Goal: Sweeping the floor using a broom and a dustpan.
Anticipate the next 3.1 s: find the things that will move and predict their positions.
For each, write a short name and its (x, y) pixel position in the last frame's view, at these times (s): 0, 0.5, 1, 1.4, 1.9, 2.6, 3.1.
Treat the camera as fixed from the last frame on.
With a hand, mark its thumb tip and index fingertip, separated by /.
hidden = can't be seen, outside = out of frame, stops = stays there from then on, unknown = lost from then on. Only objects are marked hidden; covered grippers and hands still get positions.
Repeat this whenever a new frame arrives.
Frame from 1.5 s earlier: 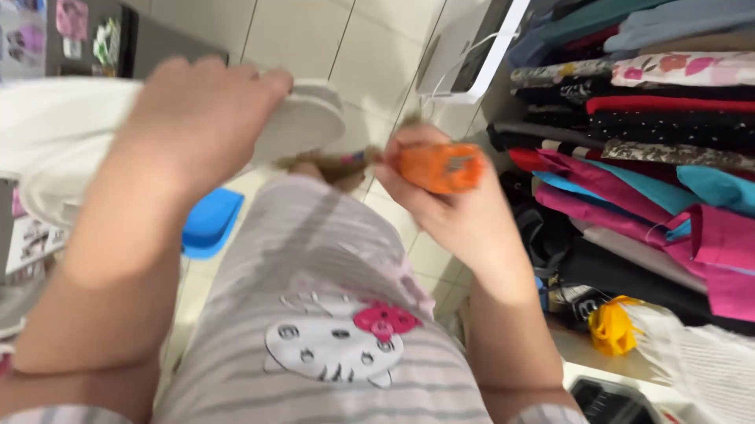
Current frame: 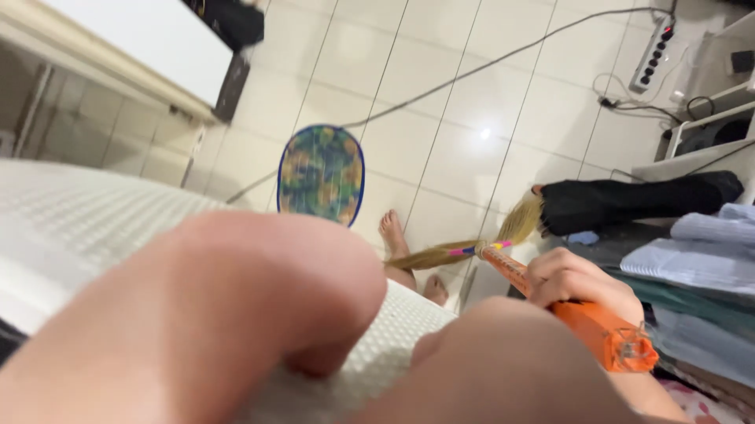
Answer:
straw broom with orange handle: (501, 264) (446, 152) (444, 186) (423, 152) (406, 34) outside outside
pair of white slippers: (153, 241) (299, 216) (398, 199) (282, 163) (273, 105) outside outside
right hand: (531, 322)/(542, 310) (484, 172)/(488, 158) (452, 213)/(466, 210) (440, 185)/(440, 179) (415, 86)/(411, 71) outside outside

